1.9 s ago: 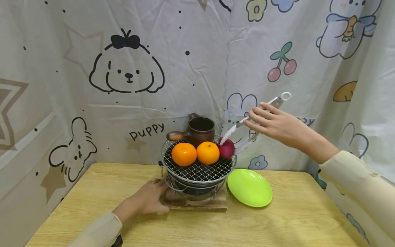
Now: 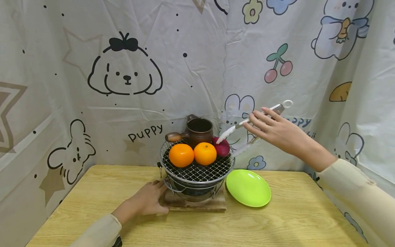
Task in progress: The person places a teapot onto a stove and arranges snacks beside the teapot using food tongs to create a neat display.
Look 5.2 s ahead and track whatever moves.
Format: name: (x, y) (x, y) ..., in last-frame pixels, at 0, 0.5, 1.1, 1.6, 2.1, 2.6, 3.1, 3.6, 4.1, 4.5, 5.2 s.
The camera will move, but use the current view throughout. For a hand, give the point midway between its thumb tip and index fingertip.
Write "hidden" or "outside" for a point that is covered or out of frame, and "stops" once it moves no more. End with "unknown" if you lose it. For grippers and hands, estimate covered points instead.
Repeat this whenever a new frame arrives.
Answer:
metal food tongs with white tips: (253, 123) (256, 123) (270, 122) (279, 130) (284, 140) (290, 150) (291, 154) (290, 164) (289, 176) (290, 182) (287, 187)
right hand: (257, 126) (262, 125) (269, 124) (278, 131) (284, 143) (288, 151) (288, 155) (289, 164) (289, 175) (287, 182) (284, 186)

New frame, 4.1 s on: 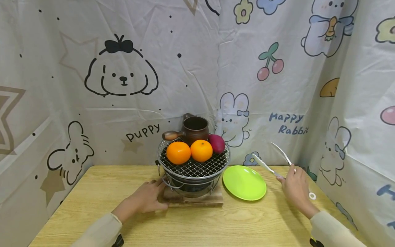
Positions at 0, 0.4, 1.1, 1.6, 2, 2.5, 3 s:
metal food tongs with white tips: (284, 171) (285, 176) (282, 182) (282, 183) (281, 184) (280, 184) hidden
right hand: (283, 169) (282, 176) (280, 181) stops

